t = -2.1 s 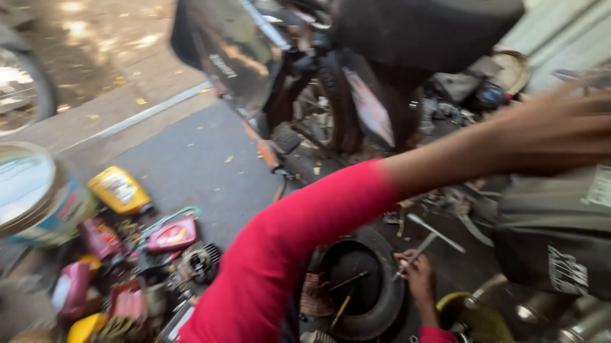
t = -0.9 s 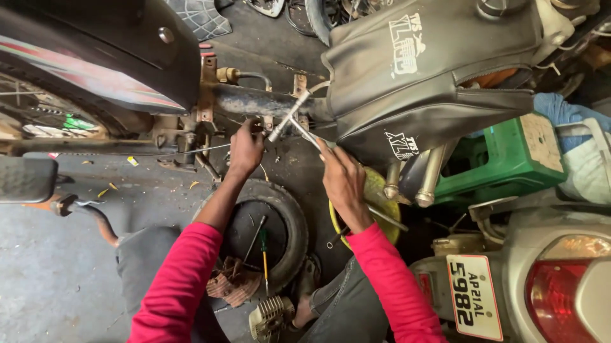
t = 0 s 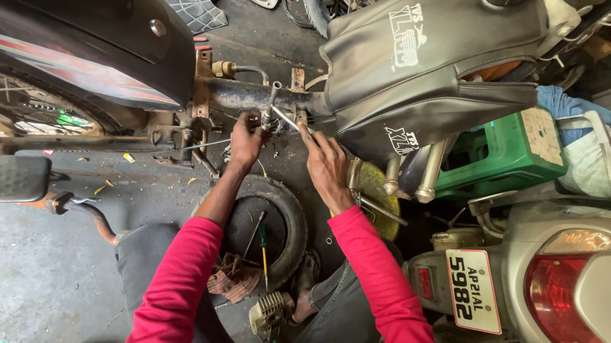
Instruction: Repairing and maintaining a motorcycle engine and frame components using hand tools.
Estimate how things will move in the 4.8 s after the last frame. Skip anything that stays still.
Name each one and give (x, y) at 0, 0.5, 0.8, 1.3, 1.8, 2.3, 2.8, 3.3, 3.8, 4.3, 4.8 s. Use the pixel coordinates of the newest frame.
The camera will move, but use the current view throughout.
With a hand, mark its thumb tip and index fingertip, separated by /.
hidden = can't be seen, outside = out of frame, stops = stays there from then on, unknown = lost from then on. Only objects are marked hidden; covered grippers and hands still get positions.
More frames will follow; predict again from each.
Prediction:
metal T-shaped socket wrench: (288, 121) (288, 121) (290, 123) (289, 124) (289, 128) (275, 133) (268, 142) (245, 134) (263, 126) (282, 118) (301, 142)
left hand: (261, 127)/(259, 114) (260, 125)/(263, 111) (261, 123)/(262, 110) (259, 127)/(263, 111) (262, 122)/(267, 113) (258, 125)/(272, 112) (260, 124)/(270, 111) (262, 127)/(265, 116) (261, 133)/(261, 126) (260, 129)/(263, 118) (258, 129)/(261, 122)
right hand: (317, 144)/(303, 123) (313, 143)/(301, 124) (319, 142)/(305, 124) (318, 145)/(304, 125) (310, 147)/(302, 128) (286, 156)/(278, 148) (276, 156)/(265, 152) (247, 134)/(242, 134) (248, 120)/(243, 117) (294, 113)/(291, 106) (301, 172)/(299, 167)

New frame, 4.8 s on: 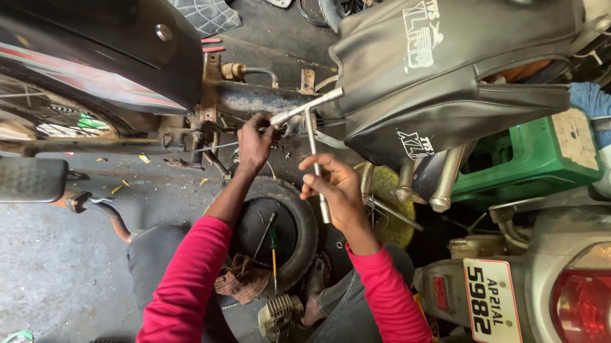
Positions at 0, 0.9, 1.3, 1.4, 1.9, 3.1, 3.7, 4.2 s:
metal T-shaped socket wrench: (312, 141) (302, 141) (294, 134) (294, 134) (283, 134) (294, 133) (298, 134) (291, 132)
left hand: (271, 126)/(274, 119) (266, 124)/(272, 117) (264, 124)/(272, 119) (264, 125)/(272, 119) (264, 127)/(267, 115) (266, 127)/(262, 113) (263, 127)/(269, 118) (264, 124)/(269, 119)
right hand: (312, 172)/(310, 167) (307, 165)/(312, 144) (304, 158)/(306, 135) (303, 156)/(305, 134) (298, 158)/(297, 137) (302, 160)/(305, 143) (308, 158)/(312, 142) (303, 158)/(305, 140)

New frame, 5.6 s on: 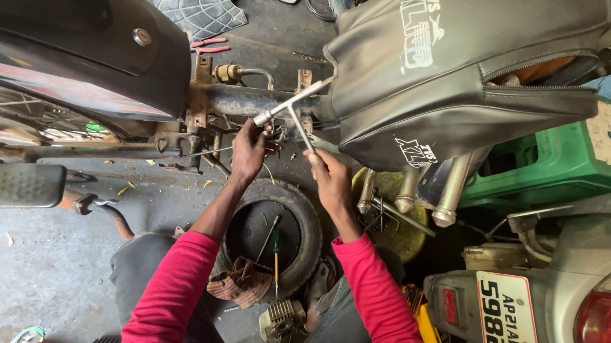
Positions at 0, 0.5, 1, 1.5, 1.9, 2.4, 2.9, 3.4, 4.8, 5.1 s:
metal T-shaped socket wrench: (301, 129) (295, 138) (294, 145) (287, 147) (288, 147) (274, 154) (302, 129) (294, 137) (290, 133) (287, 132)
right hand: (310, 157)/(307, 152) (311, 159)/(298, 164) (310, 161)/(296, 172) (302, 163)/(290, 174) (297, 157)/(286, 169) (289, 165)/(282, 177) (311, 159)/(313, 143) (307, 161)/(310, 147) (314, 153)/(313, 141) (314, 154)/(309, 142)

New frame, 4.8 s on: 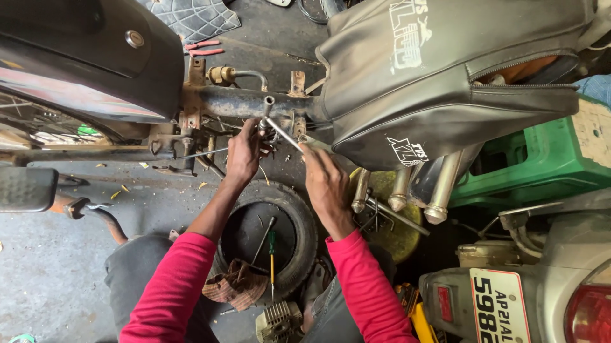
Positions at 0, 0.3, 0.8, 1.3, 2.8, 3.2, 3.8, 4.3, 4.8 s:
left hand: (256, 133)/(260, 122) (256, 133)/(260, 122) (256, 135)/(262, 119) (253, 135)/(256, 120) (255, 135)/(245, 119) (254, 136)/(251, 123) (258, 131)/(262, 129) stops

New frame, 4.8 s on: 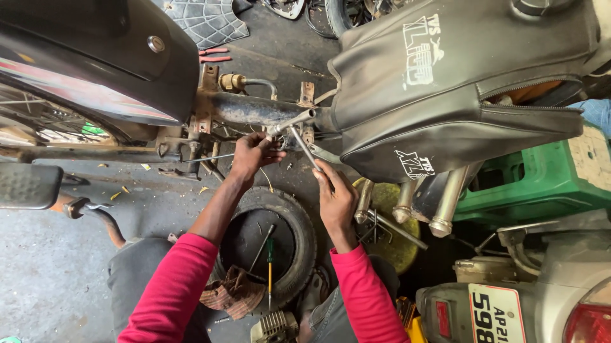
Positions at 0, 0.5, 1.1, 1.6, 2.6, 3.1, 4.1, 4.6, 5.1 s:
metal T-shaped socket wrench: (302, 145) (307, 145) (307, 146) (300, 150) (289, 157) (269, 170) (320, 189) (317, 180) (312, 179)
left hand: (266, 137)/(272, 136) (266, 137)/(266, 128) (266, 142)/(266, 129) (212, 140)/(207, 123) (242, 156)/(236, 146) (254, 152)/(255, 149) (303, 151)/(295, 133) (301, 145)/(297, 139) (300, 141)/(300, 127)
right hand: (319, 171)/(320, 159) (322, 171)/(324, 160) (319, 173)/(322, 160) (313, 173)/(316, 160) (303, 182)/(302, 163) (289, 192)/(287, 177) (322, 178)/(317, 181) (337, 159)/(332, 157) (330, 153)/(328, 152)

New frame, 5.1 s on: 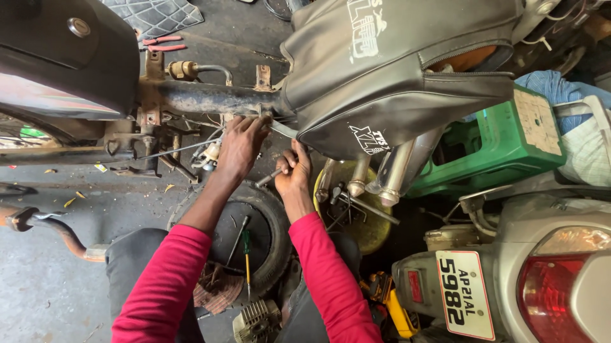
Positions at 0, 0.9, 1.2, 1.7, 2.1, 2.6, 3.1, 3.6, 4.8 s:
metal T-shaped socket wrench: (285, 169) (288, 177) (282, 190) (304, 229) (306, 201) (310, 188) (311, 190) (311, 192) (303, 193)
dark TVS XL fuel tank cover: (390, 67) (376, 74) (370, 76) (361, 84) (353, 81) (363, 75) stops
left hand: (267, 132)/(266, 117) (289, 115)/(283, 117) (282, 101)/(276, 99) (291, 95)/(278, 92) (284, 93)/(272, 91) (256, 136)/(254, 118) (234, 134)/(249, 124) (240, 126)/(246, 110) (237, 122)/(250, 100)
right hand: (300, 141)/(298, 140) (285, 172)/(280, 177) (277, 186)/(273, 192) (298, 223)/(295, 226) (314, 188)/(316, 181) (311, 179)/(311, 171) (314, 182)/(313, 173) (313, 182)/(312, 175) (305, 187)/(299, 185)

